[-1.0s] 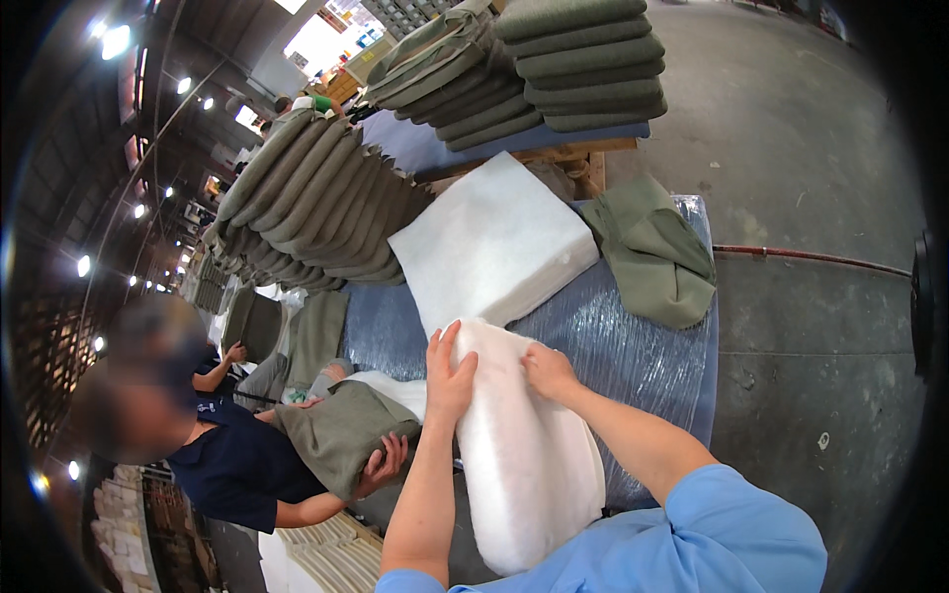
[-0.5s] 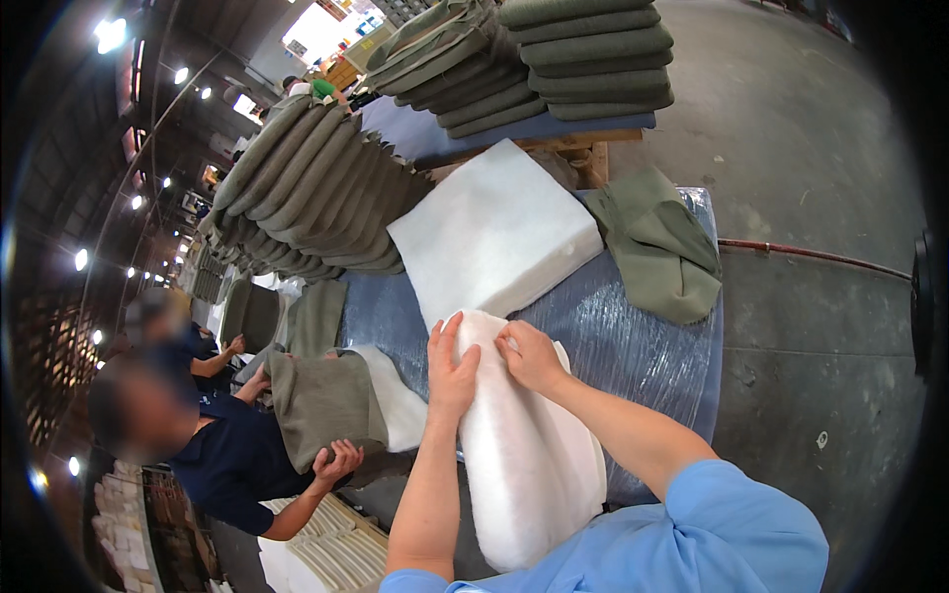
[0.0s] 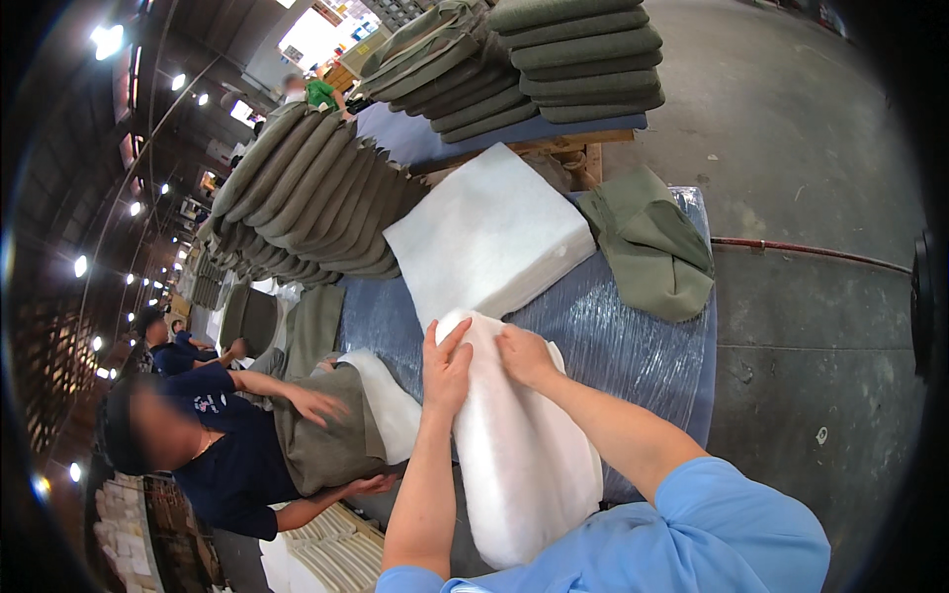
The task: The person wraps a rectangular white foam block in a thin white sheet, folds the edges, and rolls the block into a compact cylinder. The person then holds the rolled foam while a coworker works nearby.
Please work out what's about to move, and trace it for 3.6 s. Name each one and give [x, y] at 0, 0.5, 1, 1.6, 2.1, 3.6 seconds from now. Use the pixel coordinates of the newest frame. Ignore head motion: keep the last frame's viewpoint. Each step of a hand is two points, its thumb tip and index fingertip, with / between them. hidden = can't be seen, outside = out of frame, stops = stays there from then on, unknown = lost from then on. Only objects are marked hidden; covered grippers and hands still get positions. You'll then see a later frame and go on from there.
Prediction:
left hand: [465, 352]/[466, 326] [465, 349]/[461, 319] [465, 347]/[459, 317] [463, 351]/[455, 320] [458, 352]/[451, 321] [479, 470]/[449, 430]
right hand: [496, 340]/[504, 345] [495, 347]/[502, 346] [509, 369]/[517, 368] [523, 381]/[526, 387] [519, 389]/[527, 387] [539, 533]/[539, 520]

